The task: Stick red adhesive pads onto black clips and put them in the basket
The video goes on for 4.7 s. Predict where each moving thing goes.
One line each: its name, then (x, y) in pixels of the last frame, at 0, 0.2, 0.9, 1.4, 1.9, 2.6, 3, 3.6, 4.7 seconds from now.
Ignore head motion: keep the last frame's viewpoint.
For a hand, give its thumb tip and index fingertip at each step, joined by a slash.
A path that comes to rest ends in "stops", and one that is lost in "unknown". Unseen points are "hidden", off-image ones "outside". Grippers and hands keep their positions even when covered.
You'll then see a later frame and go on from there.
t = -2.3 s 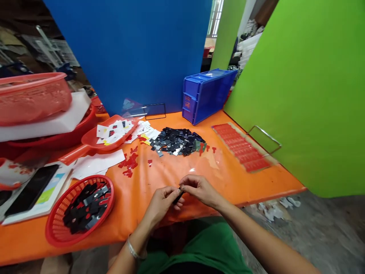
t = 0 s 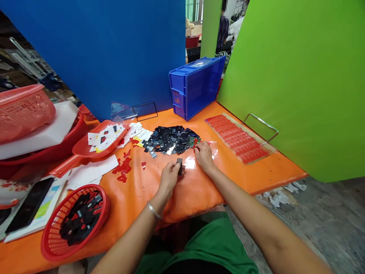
black rectangular clip: (179, 165) (188, 150) (190, 142) (182, 177) (183, 184) stops
red adhesive pad: (194, 148) (195, 147) (197, 141) (193, 148) (187, 181) (187, 181) (186, 181) (185, 182) (189, 180)
left hand: (182, 162)/(182, 166) (188, 146)/(190, 150) (191, 142)/(191, 145) (185, 182)/(184, 174) (185, 192)/(187, 181) stops
right hand: (196, 148)/(194, 150) (197, 148)/(195, 149) (201, 144)/(202, 144) (192, 151)/(195, 149) (185, 183)/(190, 181) (184, 183)/(189, 181) (183, 183)/(188, 182) (184, 184)/(188, 182) (187, 182)/(192, 180)

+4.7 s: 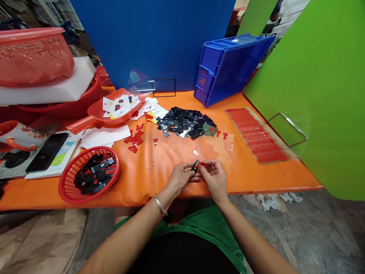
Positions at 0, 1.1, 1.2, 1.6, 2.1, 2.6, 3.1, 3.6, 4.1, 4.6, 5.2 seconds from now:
right hand: (201, 165)/(206, 164) (197, 166)/(201, 166) (197, 166)/(201, 166) (198, 166)/(202, 166) (197, 166)/(201, 166) (197, 166)/(200, 166) (199, 167)/(198, 167) (201, 163)/(201, 164) (199, 162)/(201, 163) (197, 162)/(198, 164) (202, 156)/(202, 168)

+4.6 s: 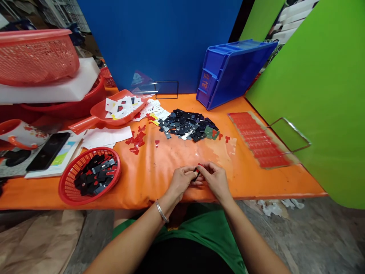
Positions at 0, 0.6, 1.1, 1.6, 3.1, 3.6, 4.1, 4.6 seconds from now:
black rectangular clip: (197, 173) (199, 169) (114, 155) hidden hidden hidden hidden hidden
black rectangular clip: hidden hidden hidden (177, 133) (174, 176) (186, 163) (222, 136) (222, 134)
red adhesive pad: (199, 167) (201, 167) (118, 152) hidden hidden hidden hidden hidden
left hand: (200, 173)/(201, 170) (202, 171)/(204, 171) (111, 155)/(115, 150) (159, 179)/(166, 176) (174, 177)/(176, 172) (191, 161)/(188, 163) (225, 138)/(225, 139) (225, 134)/(226, 135)
right hand: (199, 165)/(200, 167) (204, 159)/(204, 171) (195, 168)/(197, 174) (180, 134)/(176, 133) (179, 173)/(176, 174) (234, 140)/(229, 140) (231, 139)/(229, 137) (230, 138)/(229, 136)

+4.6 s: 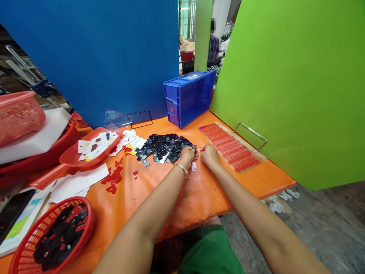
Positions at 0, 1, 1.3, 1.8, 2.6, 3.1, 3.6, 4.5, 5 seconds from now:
black rectangular clip: (194, 151) (194, 151) (183, 188) (179, 200) stops
red adhesive pad: (202, 150) (208, 153) (195, 184) (182, 199) (181, 199) stops
left hand: (197, 149)/(197, 151) (196, 150)/(198, 151) (187, 195)/(187, 188) (182, 211)/(185, 198) (183, 212)/(185, 200) (182, 211)/(185, 198) (182, 212)/(185, 198) (182, 202)/(185, 198) (183, 201)/(185, 200)
right hand: (203, 151)/(203, 149) (207, 154)/(212, 154) (193, 185)/(199, 183) (182, 200)/(187, 196) (180, 201)/(185, 198) (181, 201)/(186, 197) (180, 201)/(185, 197) (185, 198)/(185, 197) (183, 194)/(186, 196)

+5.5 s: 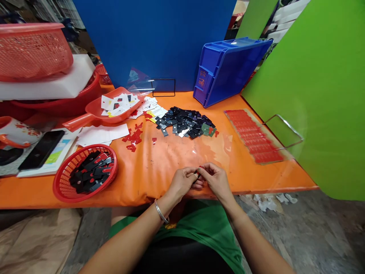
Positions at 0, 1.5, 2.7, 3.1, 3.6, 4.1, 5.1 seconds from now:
black rectangular clip: hidden (166, 130) (167, 165) (166, 165) (166, 155) (196, 170) (222, 135)
red adhesive pad: (217, 134) (217, 134) (217, 134) (217, 134) (219, 130) (224, 144) (225, 145)
clear plastic backing sheet: (201, 155) (201, 155) (201, 155) (201, 155) (200, 153) (200, 170) (204, 169)
left hand: (202, 173)/(203, 172) (158, 168)/(163, 164) (164, 166)/(166, 165) (165, 166)/(167, 163) (169, 154)/(169, 154) (198, 171)/(198, 174) (225, 137)/(222, 139)
right hand: (198, 167)/(201, 170) (166, 133)/(165, 136) (174, 166)/(166, 162) (180, 159)/(175, 155) (221, 132)/(219, 132) (222, 148)/(225, 143) (227, 144)/(224, 146)

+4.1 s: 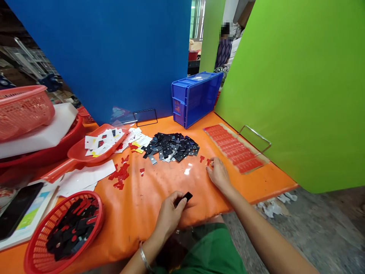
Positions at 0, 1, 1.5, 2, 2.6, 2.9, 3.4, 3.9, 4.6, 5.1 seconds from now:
black rectangular clip: (185, 198) (203, 155) (203, 156) (203, 155) (186, 192) stops
red adhesive pad: (209, 161) (210, 163) (209, 164) (219, 162) (191, 191) (189, 192) stops
left hand: (187, 198)/(188, 201) (206, 156)/(204, 158) (207, 158)/(204, 159) (207, 153)/(205, 157) (188, 202)/(189, 193) (187, 202)/(189, 193) (187, 202)/(190, 193) (188, 202)/(190, 194) (189, 196)/(190, 194) (189, 196)/(190, 194)
right hand: (207, 166)/(209, 160) (211, 162)/(209, 163) (212, 163)/(211, 163) (216, 163)/(221, 162) (187, 193)/(193, 190) (187, 194)/(193, 192) (187, 194)/(192, 192) (187, 194)/(191, 192) (191, 193)/(190, 192) (188, 189)/(191, 191)

